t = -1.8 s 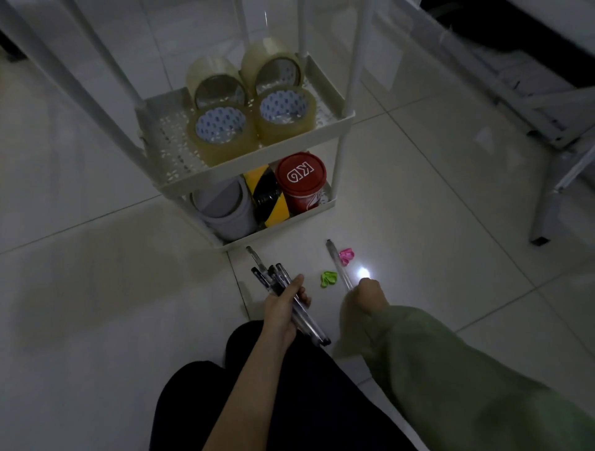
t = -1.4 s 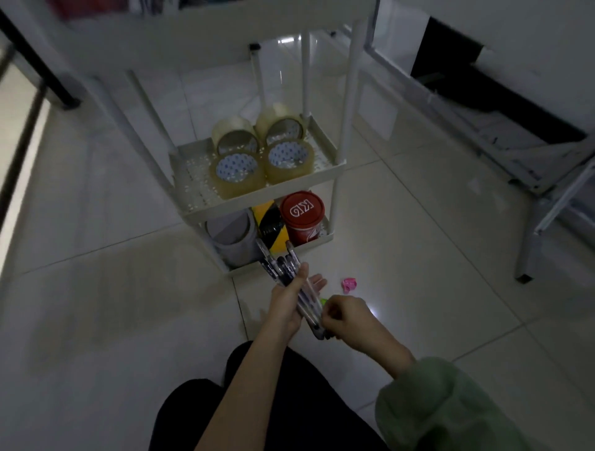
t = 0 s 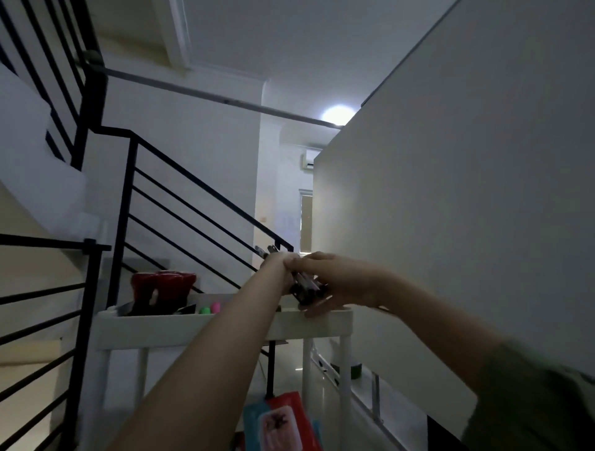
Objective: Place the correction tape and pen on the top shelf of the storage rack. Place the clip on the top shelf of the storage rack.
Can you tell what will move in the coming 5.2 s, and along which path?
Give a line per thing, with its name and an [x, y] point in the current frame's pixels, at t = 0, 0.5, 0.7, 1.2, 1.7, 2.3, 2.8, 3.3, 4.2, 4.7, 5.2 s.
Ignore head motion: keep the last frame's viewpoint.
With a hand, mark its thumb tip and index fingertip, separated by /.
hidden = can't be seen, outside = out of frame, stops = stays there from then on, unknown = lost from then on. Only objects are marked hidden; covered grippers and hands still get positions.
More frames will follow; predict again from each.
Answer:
bunch of black pens: [299, 282] [310, 295] [315, 298] [316, 299] [312, 303] hidden hidden hidden hidden hidden hidden
right hand: [284, 264]/[291, 275] [308, 295]/[305, 295] [326, 294]/[318, 298] [306, 295]/[311, 300] [310, 299]/[313, 296] [317, 302]/[315, 300] [327, 298]/[314, 297] outside outside outside outside

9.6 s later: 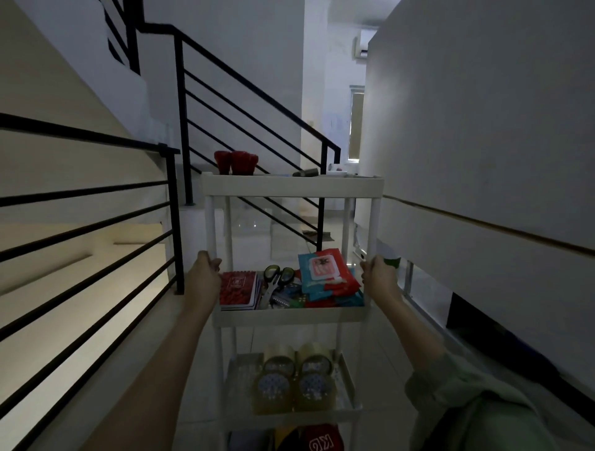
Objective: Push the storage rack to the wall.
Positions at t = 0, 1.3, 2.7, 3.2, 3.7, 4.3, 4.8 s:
left hand: [211, 267]/[217, 262] [214, 360]/[220, 354] unknown
right hand: [366, 262]/[365, 265] [359, 344]/[359, 351] unknown

